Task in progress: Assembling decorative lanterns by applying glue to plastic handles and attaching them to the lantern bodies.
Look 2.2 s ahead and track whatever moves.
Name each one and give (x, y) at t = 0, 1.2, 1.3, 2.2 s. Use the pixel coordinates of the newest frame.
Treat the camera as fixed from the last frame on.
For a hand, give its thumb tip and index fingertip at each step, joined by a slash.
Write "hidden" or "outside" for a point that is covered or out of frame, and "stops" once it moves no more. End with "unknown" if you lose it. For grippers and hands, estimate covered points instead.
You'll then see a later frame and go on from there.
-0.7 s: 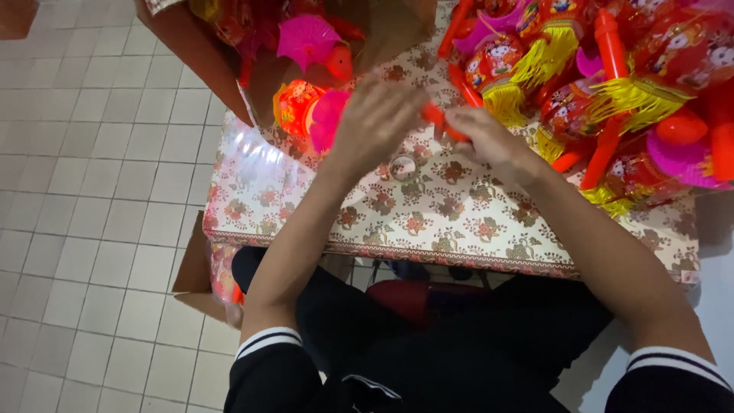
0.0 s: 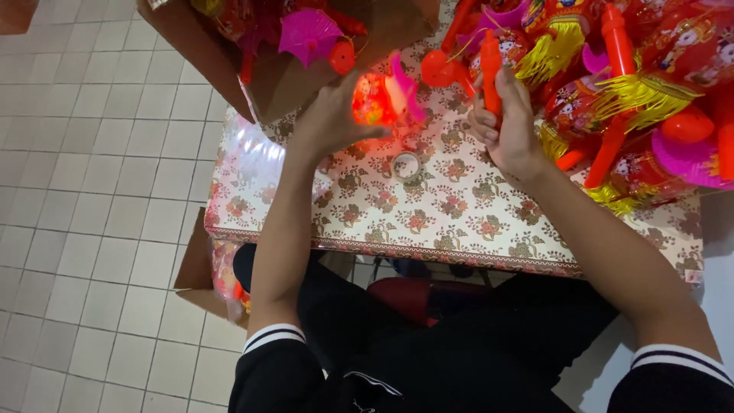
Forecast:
red lantern body with pink top: (381, 99) (384, 69) (373, 74) (334, 94)
red-orange plastic lantern handle: (490, 69) (468, 70) (460, 76) (435, 118)
left hand: (390, 137)/(368, 75) (407, 103)/(361, 41) (388, 110)/(350, 54) (429, 123)/(434, 108)
right hand: (501, 70)/(478, 91) (469, 93)/(464, 90) (464, 94)/(463, 87) (448, 113)/(460, 130)

